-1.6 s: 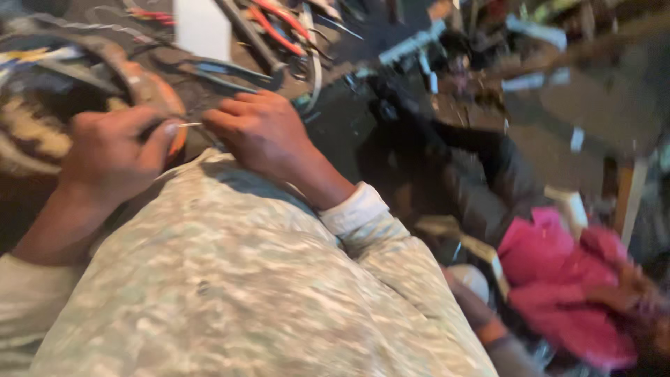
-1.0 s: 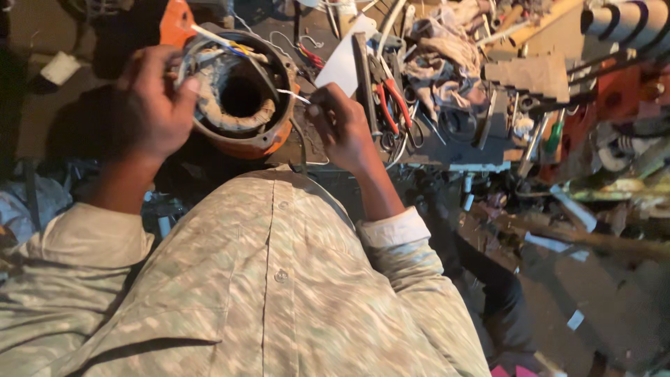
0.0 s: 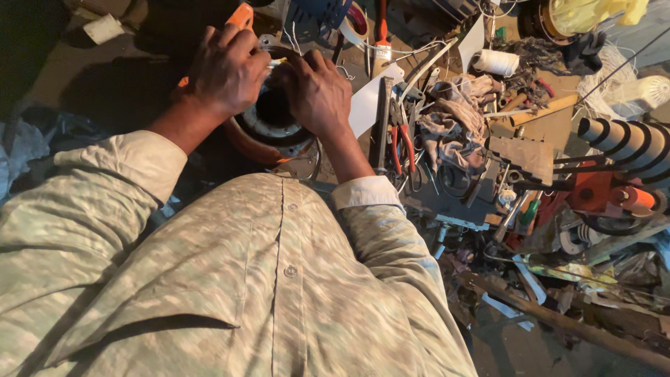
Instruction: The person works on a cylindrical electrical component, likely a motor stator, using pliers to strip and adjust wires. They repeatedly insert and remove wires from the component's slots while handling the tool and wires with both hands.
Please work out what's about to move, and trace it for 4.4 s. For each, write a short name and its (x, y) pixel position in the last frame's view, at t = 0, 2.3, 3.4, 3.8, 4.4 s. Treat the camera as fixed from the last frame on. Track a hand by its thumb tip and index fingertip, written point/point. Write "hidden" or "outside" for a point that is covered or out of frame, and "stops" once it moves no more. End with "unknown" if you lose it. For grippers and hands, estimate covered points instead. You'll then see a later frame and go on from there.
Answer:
motor stator in orange housing: (270, 105) (273, 101) (267, 89) stops
short white sleeved wire: (277, 63) hidden (303, 127) (305, 136) (307, 143)
left hand: (279, 68)/(270, 60) (239, 49)/(245, 50) (282, 134)/(280, 121) (284, 144)/(289, 127) (290, 145)/(278, 146)
right hand: (282, 74)/(286, 54) (276, 44)/(280, 46) (326, 138)/(326, 130) (327, 144)/(325, 138) (317, 150)/(318, 144)

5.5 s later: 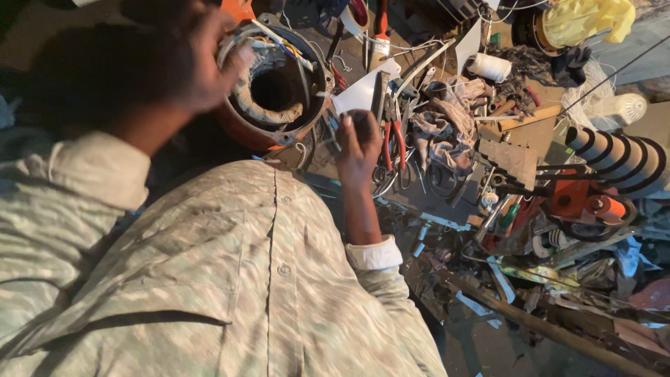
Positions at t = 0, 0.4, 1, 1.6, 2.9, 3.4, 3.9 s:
motor stator in orange housing: (272, 86) (281, 92) (285, 89) (278, 91) (282, 94) (285, 91) (280, 95)
short white sleeved wire: (327, 98) (317, 91) (309, 63) (303, 61) (308, 52) (306, 58) (303, 59)
right hand: (345, 113)/(344, 114) (341, 78)/(344, 71) (346, 47)/(349, 42) (335, 45)/(341, 39) (303, 64)/(312, 55) (306, 67)/(317, 60) (304, 73)/(313, 65)

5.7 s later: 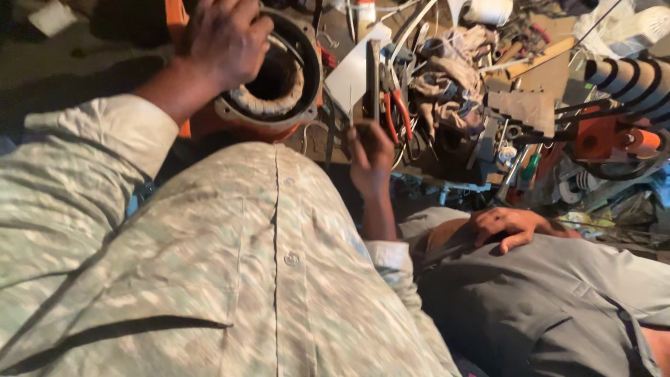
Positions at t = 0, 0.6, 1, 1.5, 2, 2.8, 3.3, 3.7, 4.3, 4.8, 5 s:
motor stator in orange housing: (264, 71) (260, 77) (263, 80) (263, 72) (261, 74) (265, 81) (281, 81) stops
short white sleeved wire: (351, 107) (359, 133) (365, 143) (363, 142) (360, 131) (371, 128) (362, 123) (356, 118) (330, 157) (334, 145) (332, 142)
left hand: (281, 35)/(271, 24) (282, 77)/(277, 69) (284, 70)/(283, 68) (279, 51)/(273, 52) (298, 67)/(285, 58) (273, 83)/(267, 84) (156, 126)/(148, 116) (189, 159)/(176, 136) (303, 156)/(321, 134) (316, 143)/(304, 143) (314, 142)/(304, 140)
right hand: (351, 131)/(350, 128) (355, 153)/(354, 151) (362, 161)/(360, 159) (360, 161)/(358, 159) (359, 147)/(356, 146) (368, 144)/(367, 143) (362, 137)/(359, 137) (359, 135)/(357, 134) (340, 164)/(338, 159) (342, 157)/(352, 144) (345, 156)/(353, 141)

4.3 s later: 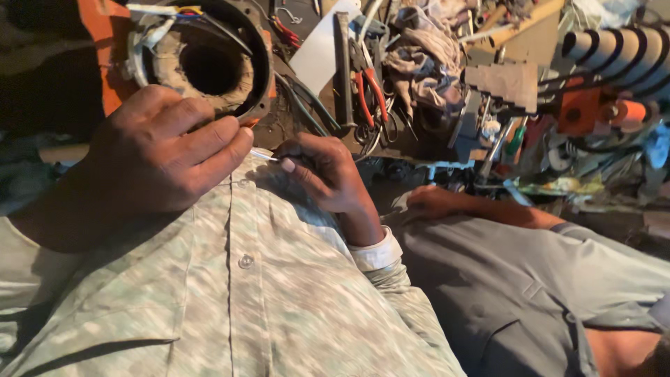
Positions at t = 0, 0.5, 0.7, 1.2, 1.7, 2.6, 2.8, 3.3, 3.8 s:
short white sleeved wire: (263, 155) (268, 140) (267, 136) (278, 135) (298, 145) (214, 126) (208, 125) (240, 79) (259, 24)
left hand: (223, 159)/(241, 131) (242, 140)/(227, 141) (241, 138)/(228, 138) (258, 139)/(246, 140) (280, 155)/(270, 162) (202, 130)/(190, 126) (195, 126)/(185, 122) (200, 48)/(192, 24) outside
right hand: (281, 161)/(279, 155) (284, 151)/(292, 136) (288, 150)/(293, 133) (295, 149)/(295, 134) (318, 156)/(314, 144) (233, 140)/(228, 130) (226, 139)/(221, 125) (261, 98)/(257, 86) (274, 37)/(273, 31)

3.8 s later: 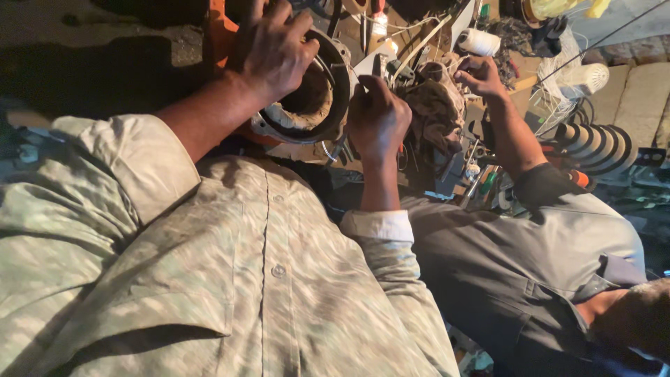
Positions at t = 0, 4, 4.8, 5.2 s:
motor stator in orange housing: (293, 86) (289, 86) (269, 75) (267, 74)
short white sleeved wire: (350, 71) (327, 39) hidden hidden
left hand: (319, 42)/(315, 43) (310, 54)/(312, 45) (297, 64)/(288, 66) unknown
right hand: (359, 84)/(360, 79) (331, 50)/(335, 43) (307, 40)/(316, 25) unknown

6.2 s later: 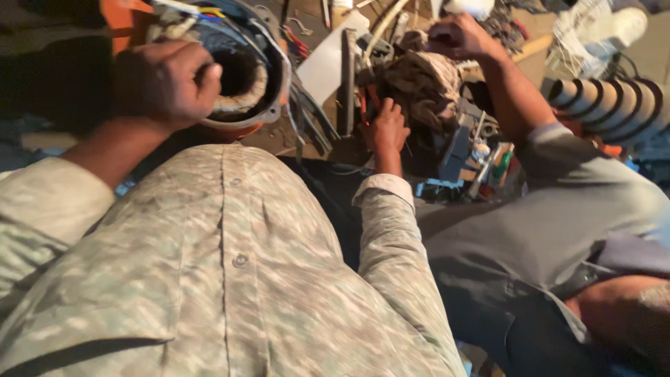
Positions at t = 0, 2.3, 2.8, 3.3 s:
motor stator in orange housing: (222, 71) hidden hidden (143, 46)
red-handled pliers: (368, 99) (221, 108) (202, 124) (191, 189)
right hand: (357, 119)/(384, 96) (202, 135)/(180, 88) (177, 162)/(166, 101) (167, 269)/(143, 234)

